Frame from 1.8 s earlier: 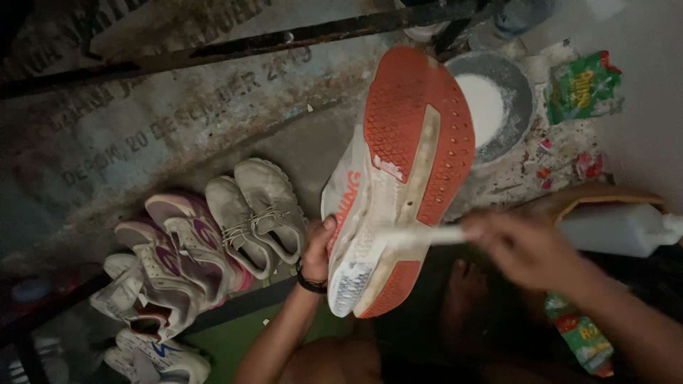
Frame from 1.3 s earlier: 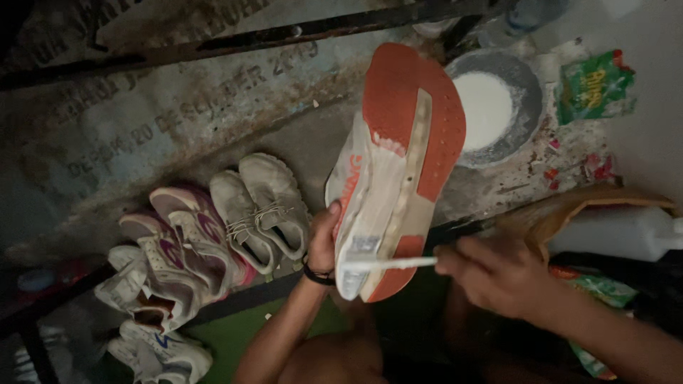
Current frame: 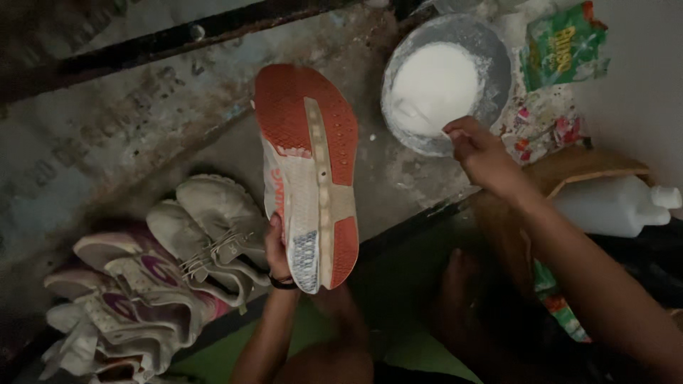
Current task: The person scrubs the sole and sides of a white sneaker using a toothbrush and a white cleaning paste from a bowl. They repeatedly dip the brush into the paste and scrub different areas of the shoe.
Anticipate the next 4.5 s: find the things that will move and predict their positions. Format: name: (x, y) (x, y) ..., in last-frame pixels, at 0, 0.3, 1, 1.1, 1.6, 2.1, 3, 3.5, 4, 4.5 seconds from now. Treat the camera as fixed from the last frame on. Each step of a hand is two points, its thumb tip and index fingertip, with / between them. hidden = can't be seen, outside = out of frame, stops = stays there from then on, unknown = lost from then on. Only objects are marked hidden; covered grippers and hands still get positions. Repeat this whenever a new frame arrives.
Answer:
white sneaker with orange sole: (309, 176) (322, 172) (358, 189) (358, 194) (365, 204) (372, 216) (384, 233) (341, 194) (340, 173) (351, 205)
white toothbrush: (431, 123) (468, 117) (392, 243) (382, 269) (402, 244) (403, 251) (471, 193) (422, 202) (368, 282) (469, 120)
left hand: (276, 214)/(293, 200) (284, 215)/(304, 192) (308, 231)/(331, 215) (307, 233)/(326, 228) (314, 241)/(332, 253) (316, 252)/(320, 268) (323, 259)/(316, 273) (291, 236)/(313, 220) (283, 221)/(304, 208) (297, 254)/(290, 271)
right hand: (460, 140)/(446, 137) (494, 137)/(498, 154) (448, 209)/(429, 217) (441, 242)/(421, 245) (479, 211)/(441, 212) (478, 222)/(433, 223) (534, 193)/(523, 180) (483, 222)/(465, 213) (415, 268)/(406, 267) (518, 108)/(524, 121)

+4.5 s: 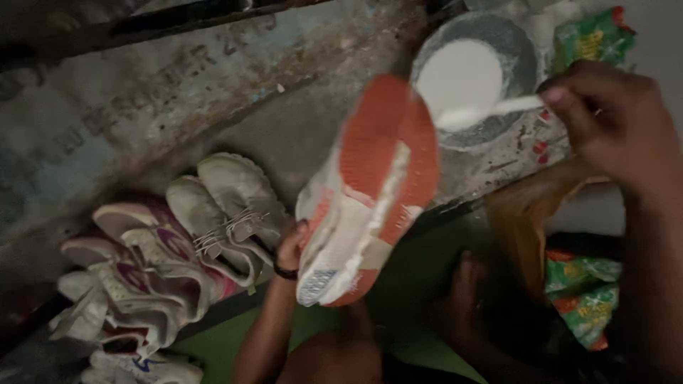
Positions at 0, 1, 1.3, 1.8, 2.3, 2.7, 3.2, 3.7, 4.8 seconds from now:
white sneaker with orange sole: (367, 192) (342, 167) (337, 164) (331, 168) (330, 165) (330, 165) (351, 171) (361, 178) (326, 186)
white toothbrush: (496, 109) (475, 120) (434, 195) (395, 220) (371, 288) (382, 287) (419, 208) (430, 201) (487, 102)
left hand: (311, 236)/(303, 252) (293, 192)/(323, 180) (297, 200)/(312, 185) (286, 207)/(309, 188) (283, 207)/(314, 188) (284, 207)/(312, 186) (297, 217)/(319, 198) (299, 224)/(323, 203) (275, 233)/(295, 215)
right hand: (548, 97)/(552, 112) (496, 149)/(487, 145) (478, 220)/(473, 215) (443, 244)/(433, 234) (418, 286)/(411, 283) (429, 296)/(414, 281) (474, 235)/(462, 225) (489, 234)/(476, 222) (514, 142)/(513, 131)

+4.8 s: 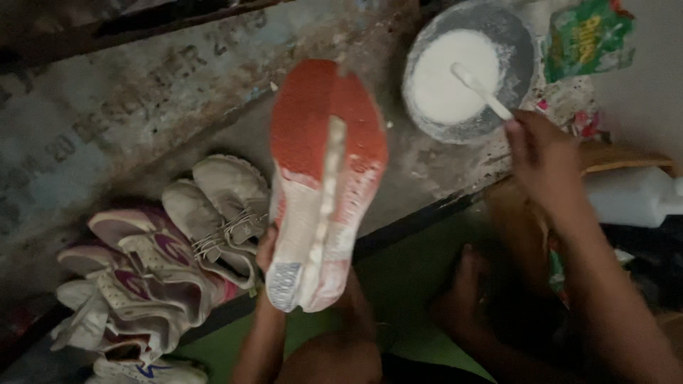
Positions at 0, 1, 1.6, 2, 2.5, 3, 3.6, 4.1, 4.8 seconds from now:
white sneaker with orange sole: (323, 186) (354, 195) (376, 215) (375, 217) (372, 215) (370, 222) (374, 229) (366, 220) (334, 208)
white toothbrush: (483, 94) (484, 131) (399, 227) (402, 244) (415, 242) (444, 163) (455, 137) (389, 250) (471, 100)
left hand: (273, 235)/(293, 216) (302, 233)/(321, 216) (312, 253)/(334, 226) (315, 255)/(333, 228) (305, 255)/(327, 237) (310, 258)/(323, 248) (309, 264)/(324, 236) (303, 256)/(323, 235) (279, 247)/(290, 227)
right hand: (513, 134)/(511, 122) (520, 162)/(517, 177) (465, 245)/(448, 234) (472, 252)/(452, 244) (480, 252)/(468, 244) (500, 192)/(490, 192) (505, 174)/(496, 180) (454, 246)/(444, 253) (493, 137)/(498, 123)

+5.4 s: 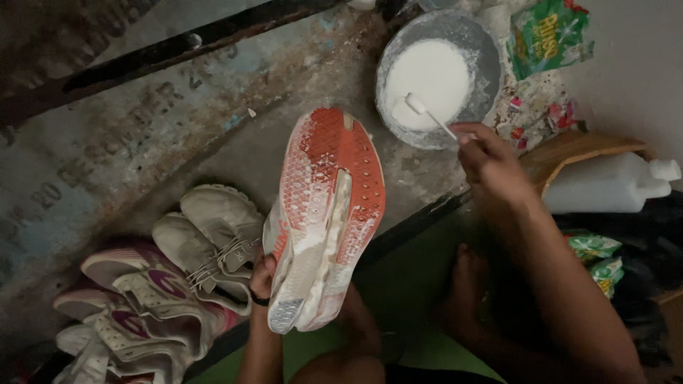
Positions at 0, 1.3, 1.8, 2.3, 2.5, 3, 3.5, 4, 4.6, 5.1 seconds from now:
white sneaker with orange sole: (322, 221) (347, 247) (341, 240) (329, 247) (328, 250) (328, 249) (319, 224) (299, 217) (308, 214) (327, 216)
white toothbrush: (434, 118) (431, 162) (382, 218) (428, 203) (431, 172) (414, 155) (357, 257) (442, 107) (439, 122) (431, 181)
left hand: (276, 268)/(287, 249) (286, 288)/(305, 240) (280, 283)/(298, 241) (266, 291)/(283, 241) (265, 289)/(271, 241) (267, 291)/(281, 233) (266, 275)/(281, 238) (253, 266)/(272, 235) (264, 264)/(281, 234) (280, 265)/(304, 247)
right hand: (466, 145)/(453, 132) (480, 197)/(467, 176) (455, 240)/(432, 222) (484, 224)/(465, 206) (482, 203)/(468, 185) (469, 187)/(452, 168) (416, 263)/(450, 268) (474, 145)/(463, 122) (464, 149)/(456, 140) (476, 196)/(464, 192)

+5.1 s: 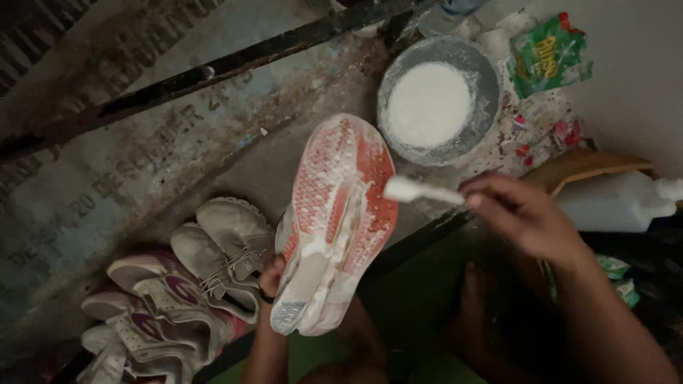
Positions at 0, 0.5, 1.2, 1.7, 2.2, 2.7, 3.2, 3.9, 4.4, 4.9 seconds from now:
white sneaker with orange sole: (333, 226) (334, 233) (337, 254) (340, 260) (328, 254) (324, 258) (278, 235) (312, 193) (315, 202) (318, 205)
white toothbrush: (429, 193) (405, 260) (445, 190) (431, 201) (433, 226) (434, 118) (420, 113) (428, 230) (404, 264) (418, 298)
left hand: (286, 272)/(310, 255) (281, 280)/(314, 258) (278, 292)/(296, 267) (275, 298)/(297, 256) (270, 291)/(300, 275) (266, 310)/(282, 268) (286, 317)/(265, 343) (320, 281)/(312, 282) (328, 305)/(324, 279) (331, 319)/(323, 309)
right hand: (473, 208)/(461, 204) (460, 262)/(449, 252) (493, 214)/(481, 197) (486, 224)/(477, 216) (479, 236)/(465, 222) (489, 138)/(471, 134) (458, 145)/(432, 120) (486, 237)/(463, 226) (455, 262)/(435, 255) (465, 285)/(452, 274)

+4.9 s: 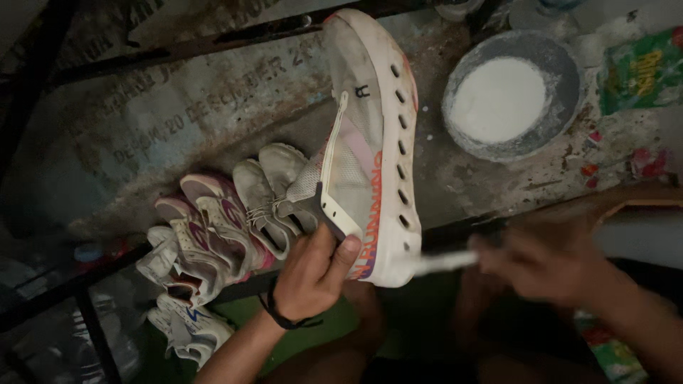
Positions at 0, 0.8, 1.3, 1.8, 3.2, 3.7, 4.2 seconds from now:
white sneaker with orange sole: (368, 153) (378, 170) (380, 187) (362, 178) (383, 197) (380, 195) (390, 208)
white toothbrush: (435, 263) (438, 248) (458, 204) (488, 118) (461, 174) (437, 233) (477, 171)
left hand: (354, 248)/(349, 244) (354, 271)/(343, 269) (343, 274)/(347, 250) (340, 262)/(326, 263) (357, 272)/(357, 257) (357, 276)/(346, 267) (363, 284)/(351, 269)
right hand: (484, 264)/(473, 249) (491, 258)/(472, 238) (510, 212)/(496, 204) (494, 160)/(505, 128) (515, 196)/(496, 189) (486, 248)/(467, 238) (527, 197)/(508, 180)

